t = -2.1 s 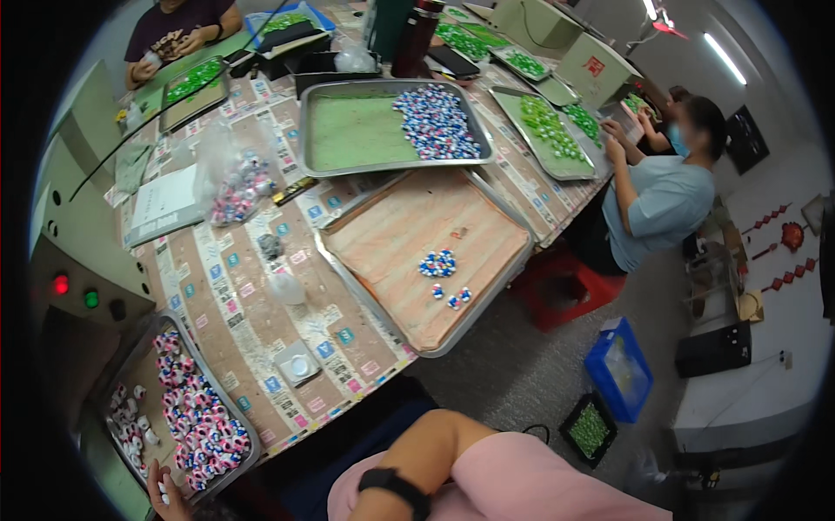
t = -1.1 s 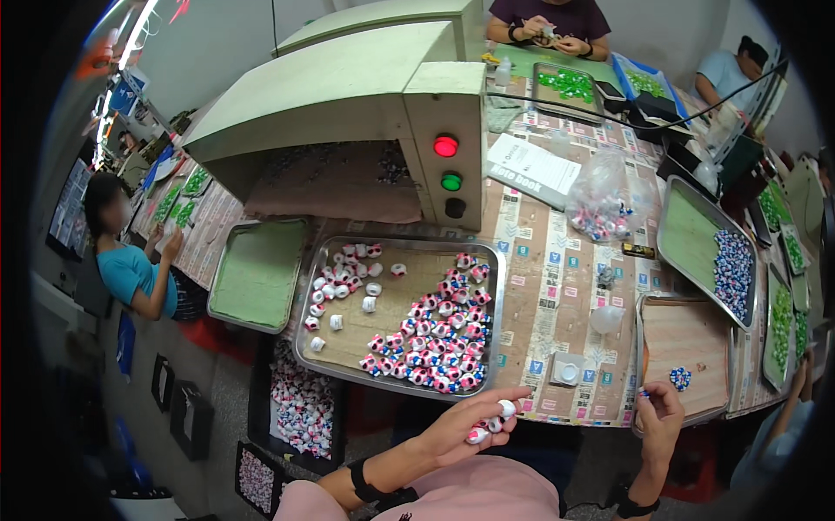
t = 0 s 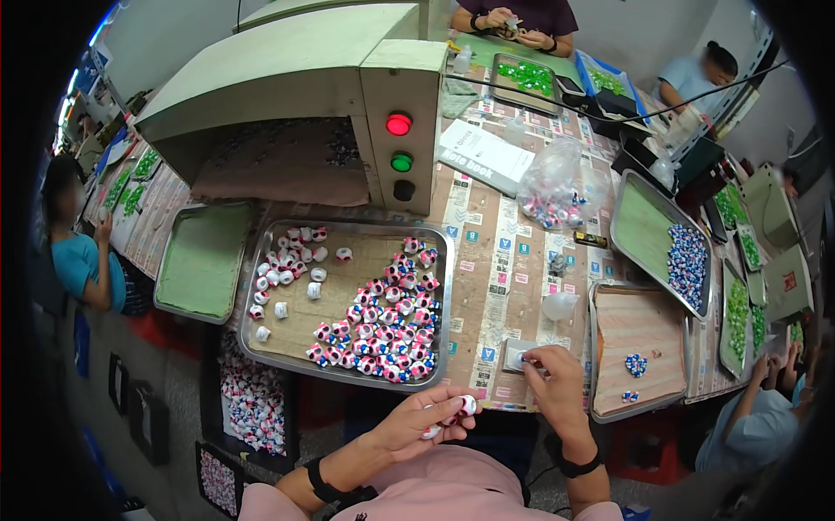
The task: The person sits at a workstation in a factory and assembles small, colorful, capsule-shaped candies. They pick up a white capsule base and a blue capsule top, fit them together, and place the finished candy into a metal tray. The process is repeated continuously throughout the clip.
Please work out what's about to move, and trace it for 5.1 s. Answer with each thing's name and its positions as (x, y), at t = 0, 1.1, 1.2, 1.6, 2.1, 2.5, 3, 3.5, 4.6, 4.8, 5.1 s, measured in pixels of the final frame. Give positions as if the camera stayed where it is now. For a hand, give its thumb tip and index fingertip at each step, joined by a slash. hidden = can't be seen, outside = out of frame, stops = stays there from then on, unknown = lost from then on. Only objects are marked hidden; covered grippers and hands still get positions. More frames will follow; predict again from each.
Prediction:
translucent plastic glue bottle: (560, 306) (560, 306) (560, 306) (560, 306) (560, 306) (565, 336) (555, 387) (553, 383) (555, 310) stops
small blue capsule top: (526, 362) (485, 414) (486, 415) (459, 389) hidden hidden hidden hidden hidden hidden hidden
white and pink capsule base: (467, 405) (473, 412) (475, 413) (446, 387) hidden hidden hidden hidden hidden hidden hidden
white and pink capsule base: hidden (451, 412) (451, 412) (417, 388) hidden hidden hidden hidden (402, 406) (407, 407) (436, 410)
white and pink capsule base: (431, 431) (437, 411) (437, 411) (402, 389) (368, 380) (340, 372) (372, 414) (375, 421) (384, 430) (388, 431) (408, 435)
left hand: (456, 402)/(477, 393) (467, 415)/(476, 403) (467, 416)/(477, 404) (442, 388)/(449, 376) (382, 335)/(383, 315) (374, 363)/(377, 357) (392, 384)/(397, 379) (396, 392)/(401, 386) (399, 394)/(417, 390) (403, 399)/(425, 392) (431, 404)/(441, 398)
right hand: (529, 364)/(532, 356) (489, 420)/(491, 410) (488, 420)/(491, 410) (515, 406)/(516, 390) (568, 335)/(585, 308) (552, 342)/(563, 316) (539, 390)/(561, 371) (539, 385)/(560, 370) (564, 327)/(580, 304) (611, 348)/(618, 335) (624, 365)/(625, 356)

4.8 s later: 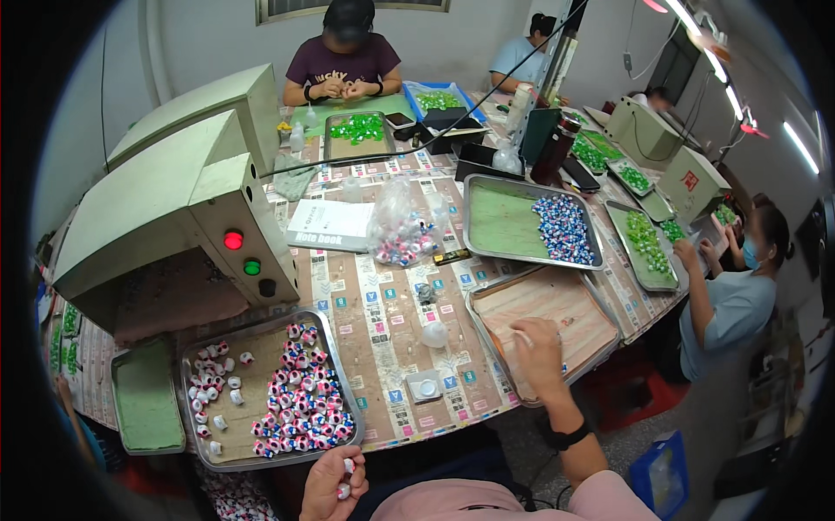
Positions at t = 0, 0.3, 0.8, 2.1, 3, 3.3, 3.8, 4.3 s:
small blue capsule top: hidden hidden (484, 378) (439, 385) (421, 444) (418, 448) (383, 437) hidden
white and pink capsule base: (348, 465) (372, 459) (387, 451) (403, 447) (411, 445) (412, 449) (373, 438) hidden
white and pink capsule base: (343, 490) (360, 487) (371, 484) (376, 462) (382, 457) (382, 458) (342, 449) (262, 375)
left hand: (340, 459)/(357, 447) (364, 455)/(372, 447) (374, 450)/(386, 437) (394, 452)/(404, 436) (406, 452)/(411, 438) (407, 455)/(411, 441) (366, 441)/(373, 428) (274, 365)/(269, 356)
right hand: (516, 339)/(516, 325) (543, 345)/(540, 337) (488, 382)/(482, 371) (445, 389)/(440, 382) (427, 448)/(422, 436) (426, 454)/(421, 444) (418, 447)/(411, 433) (492, 398)/(490, 392)

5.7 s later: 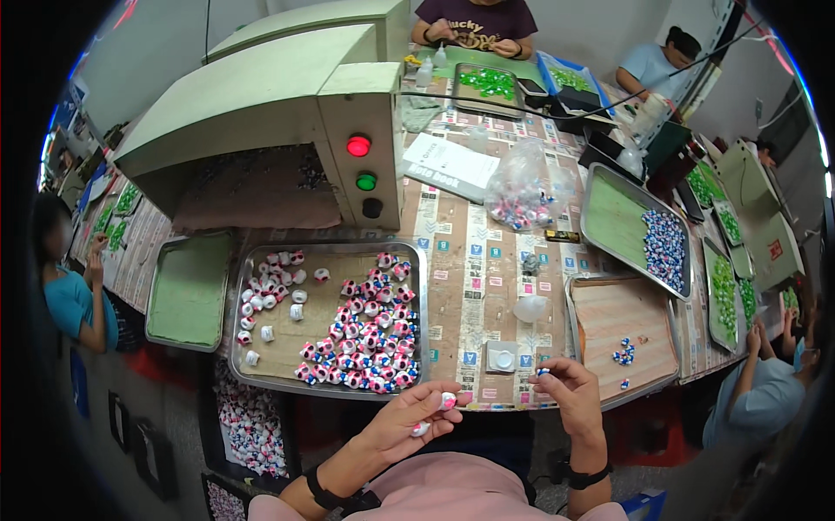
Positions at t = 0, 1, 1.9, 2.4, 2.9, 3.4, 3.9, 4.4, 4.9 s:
small blue capsule top: (541, 373) (507, 366) (472, 416) hidden hidden hidden hidden hidden hidden
small blue capsule top: hidden hidden hidden hidden hidden hidden hidden (623, 384) (581, 383)
white and pink capsule base: (446, 401) (459, 407) (463, 415) (381, 319) hidden hidden hidden hidden hidden
white and pink capsule base: hidden hidden hidden hidden hidden hidden hidden (285, 318) (447, 392)
handful of white and pink capsule bases: hidden hidden hidden hidden hidden hidden (291, 279) (280, 359) (418, 424)
left hand: (436, 394)/(457, 386) (450, 410)/(463, 396) (453, 418)/(464, 403) (382, 324)/(382, 308) (337, 279)/(328, 257) (330, 288)/(322, 265) (297, 280)/(293, 267) (273, 321)/(288, 304) (436, 388)/(453, 375)
right hand: (542, 380)/(542, 365) (511, 372)/(512, 362) (476, 421)/(476, 408) (496, 403)/(494, 389) (514, 408)/(512, 397) (509, 408)/(507, 399) (561, 393)/(561, 386) (625, 388)/(629, 382) (579, 387)/(582, 377)

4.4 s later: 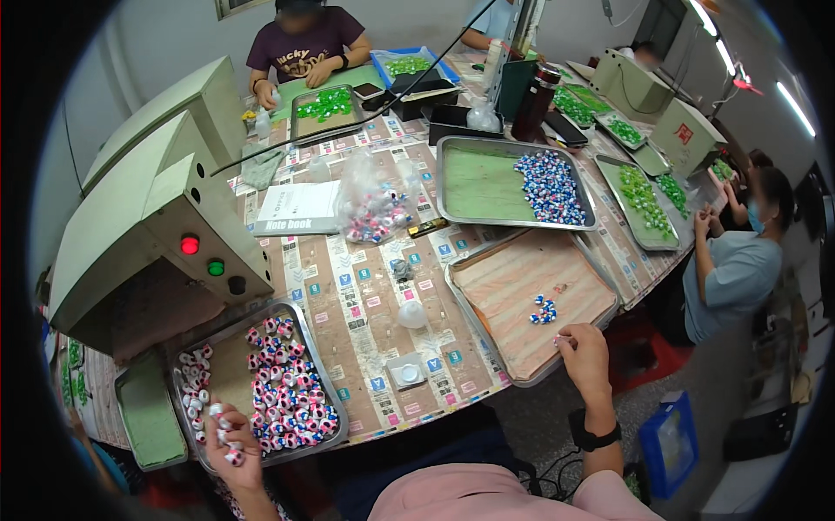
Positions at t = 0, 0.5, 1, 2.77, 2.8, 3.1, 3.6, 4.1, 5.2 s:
small blue capsule top: (558, 340) (503, 363) (442, 376) (398, 432) (398, 432) (370, 426) hidden hidden hidden
white and pink capsule base: (218, 410) (364, 426) (374, 431) (391, 436) (391, 436) (359, 429) hidden hidden hidden
white and pink capsule base: hidden hidden hidden hidden hidden hidden hidden (257, 438) (376, 440)
handful of white and pink capsule bases: (231, 447) (353, 463) (366, 465) (366, 447) (365, 448) (335, 445) (269, 404) (271, 464) (365, 469)
left hand: (210, 417)/(215, 398) (350, 427)/(364, 407) (358, 427)/(379, 417) (391, 445)/(392, 427) (390, 445)/(392, 428) (357, 439)/(357, 421) (276, 392)/(267, 380) (237, 419)/(265, 438) (358, 435)/(380, 429)
right hand: (562, 342)/(565, 335) (502, 367)/(501, 356) (444, 384)/(439, 371) (406, 436)/(398, 426) (406, 436)/(398, 425) (400, 429)/(391, 415) (446, 401)/(440, 394) (558, 321)/(557, 311) (484, 367)/(468, 362)

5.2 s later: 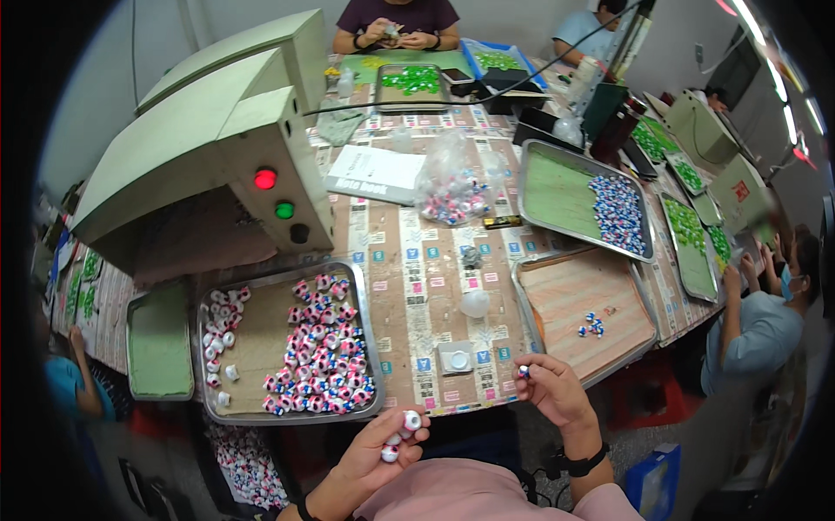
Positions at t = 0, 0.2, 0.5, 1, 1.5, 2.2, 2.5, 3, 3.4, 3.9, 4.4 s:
small blue capsule top: (523, 370) (490, 384) (483, 381) (474, 357) (466, 359) (441, 412) (437, 418) (361, 380) hidden hidden hidden
white and pink capsule base: (411, 419) (416, 419) (418, 415) (418, 414) (426, 412) (430, 414) (429, 419) (349, 379) hidden hidden hidden
white and pink capsule base: hidden hidden hidden hidden hidden hidden hidden hidden hidden (286, 382) (385, 402)
handful of white and pink capsule bases: (391, 447) (395, 450) (396, 443) (395, 445) (402, 444) (401, 427) (399, 427) (324, 397) (307, 406) (287, 417) (375, 432)
left hand: (395, 412)/(417, 410) (399, 412)/(419, 410) (404, 408)/(424, 403) (409, 414)/(424, 403) (418, 415)/(430, 402) (423, 420)/(433, 403) (424, 425)/(432, 408) (345, 386)/(348, 374) (273, 369)/(270, 359) (296, 391)/(296, 376) (370, 391)/(403, 392)
right hand: (533, 369)/(518, 361) (501, 376)/(484, 377) (492, 376)/(481, 372) (481, 366)/(479, 354) (473, 365)/(471, 356) (446, 417)/(444, 404) (443, 424)/(439, 412) (459, 406)/(456, 395) (570, 350)/(569, 344) (587, 332)/(586, 321) (572, 347)/(570, 336)

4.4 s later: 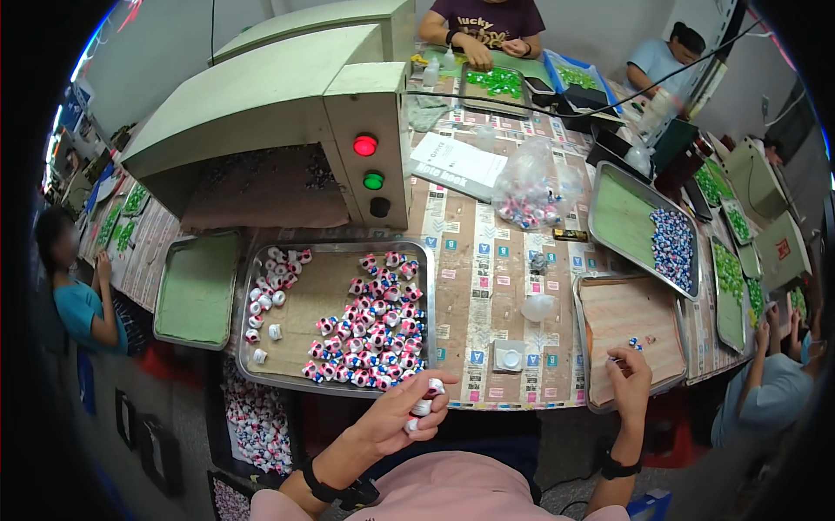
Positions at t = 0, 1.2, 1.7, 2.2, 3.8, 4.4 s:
small blue capsule top: (611, 361) (502, 383) (481, 407) (455, 396) hidden hidden
small blue capsule top: hidden hidden hidden hidden (626, 349) (525, 364)
white and pink capsule base: (434, 387) (468, 403) (470, 407) (442, 393) hidden hidden
handful of white and pink capsule bases: (417, 414) (441, 408) (442, 410) (411, 399) (428, 416) (438, 417)
left hand: (422, 373)/(454, 380) (466, 412)/(469, 400) (470, 415)/(473, 400) (442, 402)/(446, 389) (432, 394)/(452, 392) (441, 398)/(460, 387)
right hand: (610, 366)/(610, 355) (507, 390)/(508, 376) (487, 412)/(486, 401) (490, 414)/(488, 398) (620, 357)/(624, 348) (525, 373)/(526, 361)

